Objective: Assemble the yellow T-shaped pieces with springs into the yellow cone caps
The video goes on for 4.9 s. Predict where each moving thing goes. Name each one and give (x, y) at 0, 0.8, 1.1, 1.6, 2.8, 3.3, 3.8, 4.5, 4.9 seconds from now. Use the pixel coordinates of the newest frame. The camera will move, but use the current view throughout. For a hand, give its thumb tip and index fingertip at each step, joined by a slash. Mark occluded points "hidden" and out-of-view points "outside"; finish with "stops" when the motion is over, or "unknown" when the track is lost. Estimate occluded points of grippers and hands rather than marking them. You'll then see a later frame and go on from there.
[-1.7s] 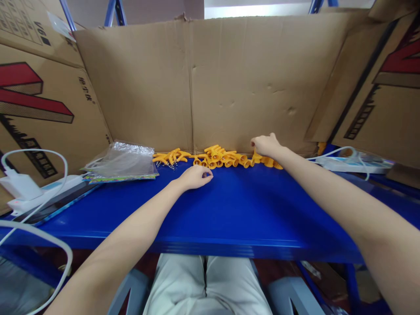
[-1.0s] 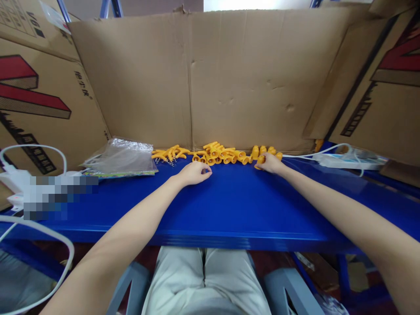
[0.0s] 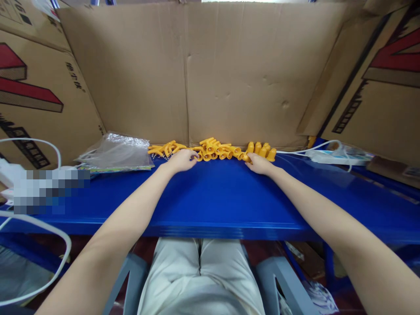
yellow cone cap: (246, 157) (244, 158) (244, 158) (244, 159) (225, 154) (226, 155) (226, 154) (225, 158) (225, 158)
yellow T-shaped piece with spring: hidden hidden (154, 150) (154, 141) (193, 156) (192, 157) (193, 157) (192, 159) (192, 161)
left hand: (195, 161)/(198, 159) (160, 163)/(164, 152) (155, 162)/(157, 155) (157, 151)/(159, 146) (194, 160)/(194, 155) (191, 160)/(193, 155) (192, 161)/(193, 155) (193, 163)/(193, 159) (191, 165)/(193, 160)
right hand: (245, 163)/(243, 160) (245, 164)/(242, 160) (244, 165)/(242, 162) (244, 165)/(241, 161) (223, 158)/(221, 153) (223, 159)/(222, 152) (225, 158)/(223, 152) (224, 161)/(221, 156) (225, 163)/(222, 157)

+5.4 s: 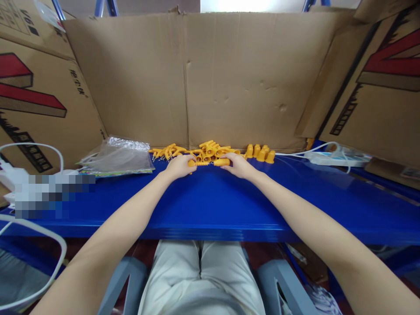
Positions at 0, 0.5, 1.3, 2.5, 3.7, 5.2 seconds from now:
yellow cone cap: (222, 162) (217, 161) (216, 161) (218, 160) (218, 160) (250, 130)
yellow T-shaped piece with spring: (194, 163) (194, 162) (195, 162) (195, 161) (196, 161) (238, 121)
left hand: (195, 167)/(196, 163) (195, 165)/(196, 162) (196, 166)/(197, 162) (202, 165)/(196, 160) (203, 165)/(197, 159) (201, 167)/(202, 147)
right hand: (221, 167)/(218, 160) (218, 166)/(221, 158) (217, 158)/(222, 163) (223, 151)/(221, 166) (218, 153)/(224, 166) (249, 129)/(252, 129)

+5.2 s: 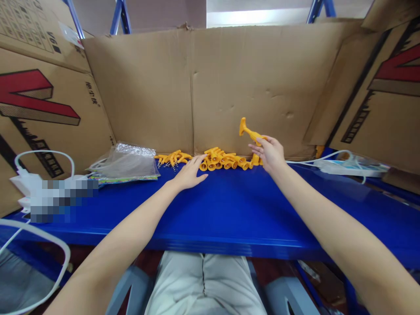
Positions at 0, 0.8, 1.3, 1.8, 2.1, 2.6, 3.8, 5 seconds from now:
yellow cone cap: (257, 137) (227, 158) hidden hidden hidden hidden hidden hidden
yellow T-shaped piece with spring: (244, 128) (221, 149) hidden hidden hidden hidden hidden hidden
yellow cone cap: hidden hidden hidden hidden (256, 161) (261, 167) (231, 173) (230, 174)
left hand: (206, 174)/(207, 154) (208, 180)/(209, 176) (208, 182)/(209, 177) (208, 182)/(210, 178) (208, 182)/(210, 178) (208, 182)/(210, 178) (210, 182)/(211, 179) (168, 167)/(173, 158)
right hand: (255, 136)/(259, 136) (228, 162)/(225, 152) (242, 146)/(243, 145) (252, 160)/(251, 159) (257, 159)/(253, 158) (261, 163)/(260, 162) (224, 179)/(232, 179) (224, 180)/(231, 180)

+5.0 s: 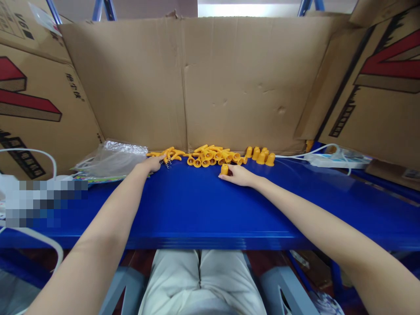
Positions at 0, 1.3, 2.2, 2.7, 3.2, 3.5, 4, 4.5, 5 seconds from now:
yellow cone cap: (224, 170) (224, 169) (227, 168) (223, 166) (226, 162) (224, 163) (217, 163) stops
yellow T-shaped piece with spring: (161, 157) (166, 129) (196, 166) (198, 167) (194, 164) (196, 165) stops
left hand: (161, 165)/(166, 156) (172, 127)/(174, 122) (194, 170)/(195, 164) (198, 171)/(198, 165) (194, 168)/(194, 162) (196, 169)/(196, 163) (197, 169)/(197, 163) (199, 170)/(199, 165) (202, 170)/(198, 164)
right hand: (219, 176)/(225, 176) (219, 176)/(225, 176) (228, 171)/(226, 166) (222, 170)/(222, 164) (227, 167)/(226, 159) (225, 167)/(222, 160) (221, 170)/(219, 160) (223, 154)/(223, 173) (219, 166)/(219, 163)

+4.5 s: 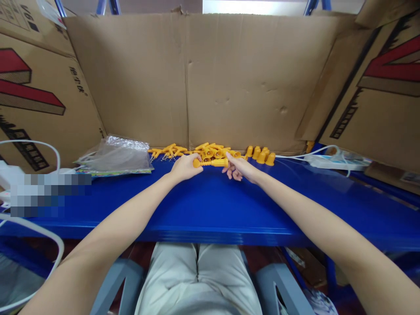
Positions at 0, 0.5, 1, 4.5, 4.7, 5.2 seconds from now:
left hand: (200, 168)/(200, 162) (203, 167)/(199, 161) (206, 168)/(199, 161) (160, 164)/(161, 159) (161, 161)/(161, 158) (164, 138)/(164, 131)
right hand: (224, 152)/(223, 170) (219, 164)/(220, 161) (220, 163)/(221, 163) (255, 165)/(264, 165) (255, 166)/(261, 165) (253, 165)/(257, 163)

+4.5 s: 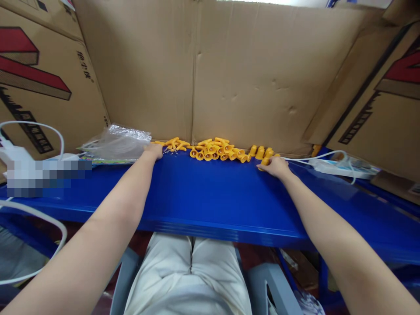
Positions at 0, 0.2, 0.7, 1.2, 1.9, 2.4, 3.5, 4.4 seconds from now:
yellow cone cap: (265, 161) (263, 162) (260, 160) (259, 160) (231, 168) (218, 163) (215, 160) (215, 162)
yellow T-shaped piece with spring: hidden hidden hidden (198, 156) (184, 161) (187, 162) (193, 160) (193, 160)
left hand: (161, 156)/(163, 152) (162, 154)/(163, 151) (167, 130)/(167, 124) (195, 163)/(200, 161) (177, 163)/(183, 160) (185, 166)/(187, 163) (193, 165)/(195, 160) (193, 165)/(193, 161)
right hand: (257, 165)/(266, 165) (256, 166)/(263, 165) (255, 165)/(259, 163) (254, 166)/(258, 164) (238, 171)/(232, 170) (220, 168)/(217, 162) (214, 164)/(212, 156) (217, 153)/(219, 164)

